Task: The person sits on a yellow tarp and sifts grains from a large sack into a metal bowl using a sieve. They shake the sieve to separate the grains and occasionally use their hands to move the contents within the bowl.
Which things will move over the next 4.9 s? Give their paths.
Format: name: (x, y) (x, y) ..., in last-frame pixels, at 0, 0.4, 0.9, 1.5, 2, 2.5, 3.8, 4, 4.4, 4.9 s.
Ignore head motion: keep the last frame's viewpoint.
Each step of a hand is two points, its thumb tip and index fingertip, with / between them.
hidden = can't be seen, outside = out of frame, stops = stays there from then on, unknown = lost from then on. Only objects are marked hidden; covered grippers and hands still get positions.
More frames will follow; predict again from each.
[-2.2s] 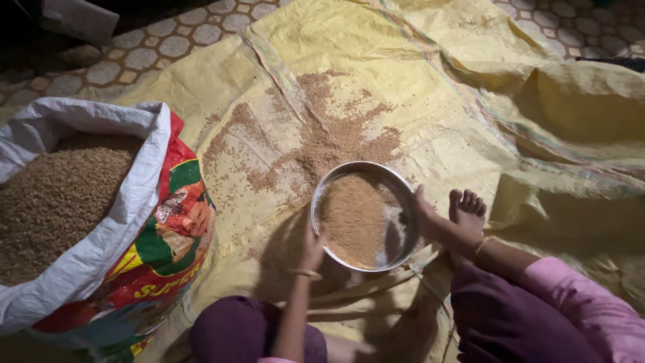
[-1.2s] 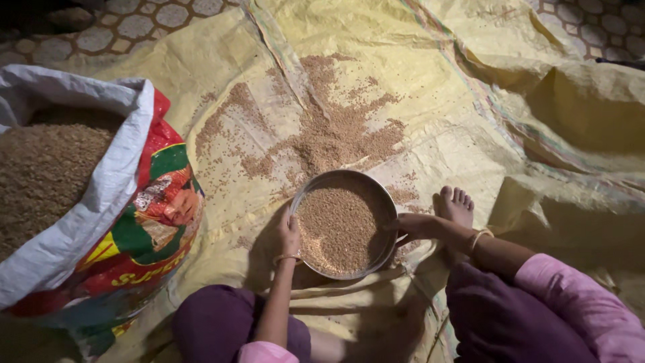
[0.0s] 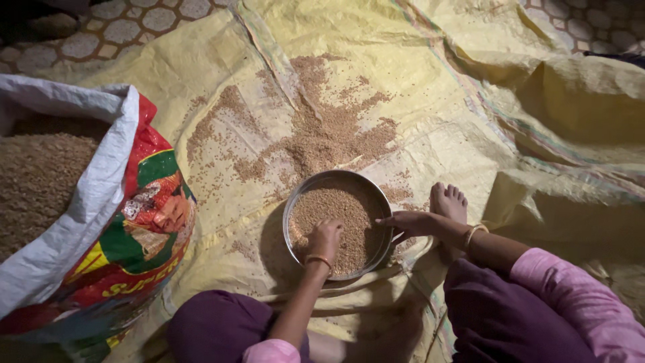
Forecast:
left hand: (342, 229)/(342, 227) (340, 227)/(340, 229) (335, 223)/(335, 221) (333, 223)/(332, 224) (330, 226)/(334, 222) (334, 227)/(338, 222) (368, 248)/(362, 217) (346, 244)/(345, 242) (313, 215)/(318, 201) (336, 258)/(340, 257)

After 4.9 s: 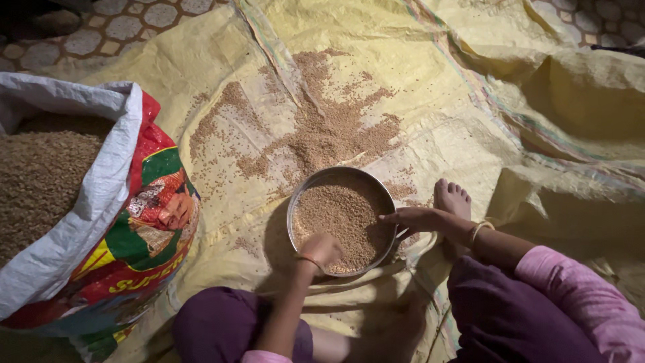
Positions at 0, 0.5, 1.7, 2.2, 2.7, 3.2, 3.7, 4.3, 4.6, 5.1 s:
left hand: (336, 256)/(339, 255) (328, 235)/(339, 230) (323, 252)/(329, 251) (353, 245)/(349, 246) (347, 246)/(346, 253) (292, 205)/(285, 198) (310, 228)/(297, 203) (289, 225)/(290, 218) (292, 234)/(285, 227) (320, 223)/(319, 222)
right hand: (380, 217)/(381, 228) (380, 218)/(379, 229) (379, 218)/(379, 229) (379, 217)/(377, 231) (380, 217)/(378, 231) (380, 215)/(381, 230) (407, 202)/(412, 203) (383, 209)/(376, 211) (378, 214)/(374, 213) (379, 215)/(377, 209)

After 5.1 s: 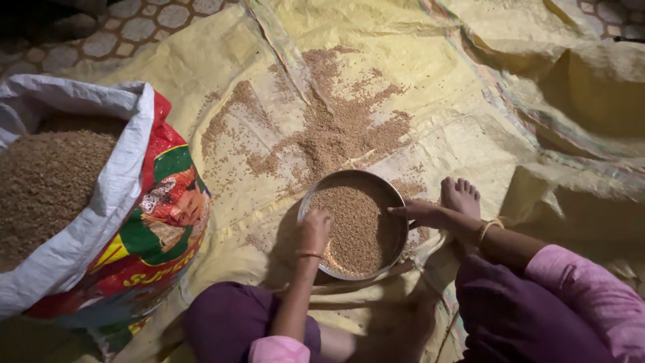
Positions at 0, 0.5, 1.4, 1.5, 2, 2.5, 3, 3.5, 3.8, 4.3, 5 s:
left hand: (330, 217)/(330, 215) (330, 218)/(327, 218) (331, 219)/(331, 224) (330, 225)/(326, 230) (323, 235)/(323, 239) (295, 228)/(295, 229) (293, 217)/(283, 214) (325, 189)/(326, 199) (323, 191)/(320, 191) (296, 197)/(290, 193) (335, 239)/(337, 236)

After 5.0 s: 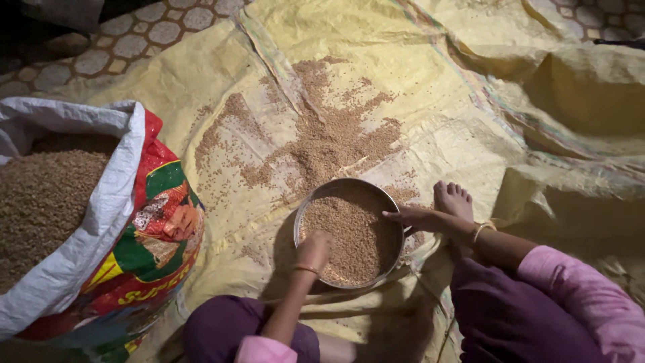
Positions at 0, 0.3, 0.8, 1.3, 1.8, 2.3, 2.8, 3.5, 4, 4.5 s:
round metal sieve: (349, 233) (350, 231) (350, 230) (349, 231) (347, 230) (345, 220) (338, 210) (318, 209) (340, 214) (343, 220)
left hand: (330, 245)/(332, 242) (319, 230)/(327, 219) (351, 242)/(345, 221) (361, 249)/(354, 223) (384, 251)/(381, 229) (304, 234)/(292, 210) (292, 216)/(287, 206) (260, 210)/(278, 217) (292, 218)/(283, 204) (295, 221)/(292, 215)
right hand: (384, 213)/(382, 209) (384, 212)/(384, 207) (384, 212)/(384, 205) (383, 214)/(383, 207) (383, 211)/(383, 207) (390, 198)/(388, 208) (390, 188)/(392, 196) (384, 186)/(388, 188) (385, 189)/(374, 202) (380, 202)/(379, 211)

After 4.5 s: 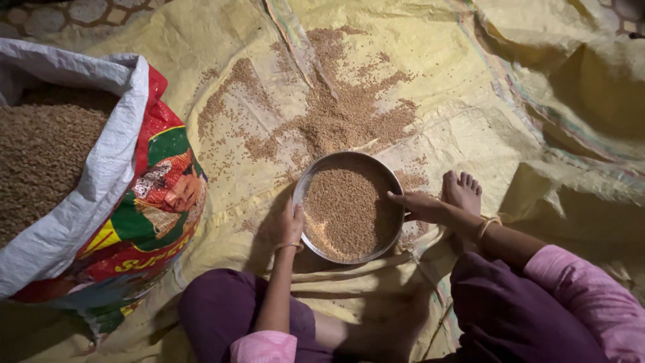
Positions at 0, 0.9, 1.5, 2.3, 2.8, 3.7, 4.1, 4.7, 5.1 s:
left hand: (299, 205)/(296, 199) (368, 224)/(365, 221) (370, 221)/(370, 223) (367, 224)/(370, 223) (368, 225)/(371, 227) (352, 213)/(354, 214) (371, 229)/(368, 230) (329, 201)/(331, 212) (323, 194)/(322, 193)

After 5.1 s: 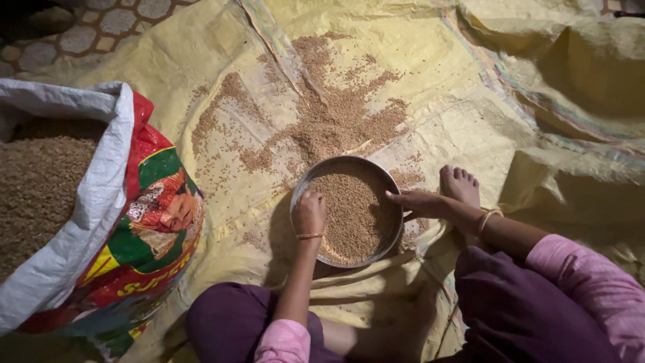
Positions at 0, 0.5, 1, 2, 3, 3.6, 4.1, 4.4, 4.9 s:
left hand: (322, 198)/(321, 197) (318, 190)/(320, 192) (350, 215)/(352, 226) (343, 207)/(342, 204) (350, 211)/(350, 214) (381, 206)/(375, 183) (324, 211)/(328, 208) (325, 203)/(326, 190) (362, 246)/(362, 246)

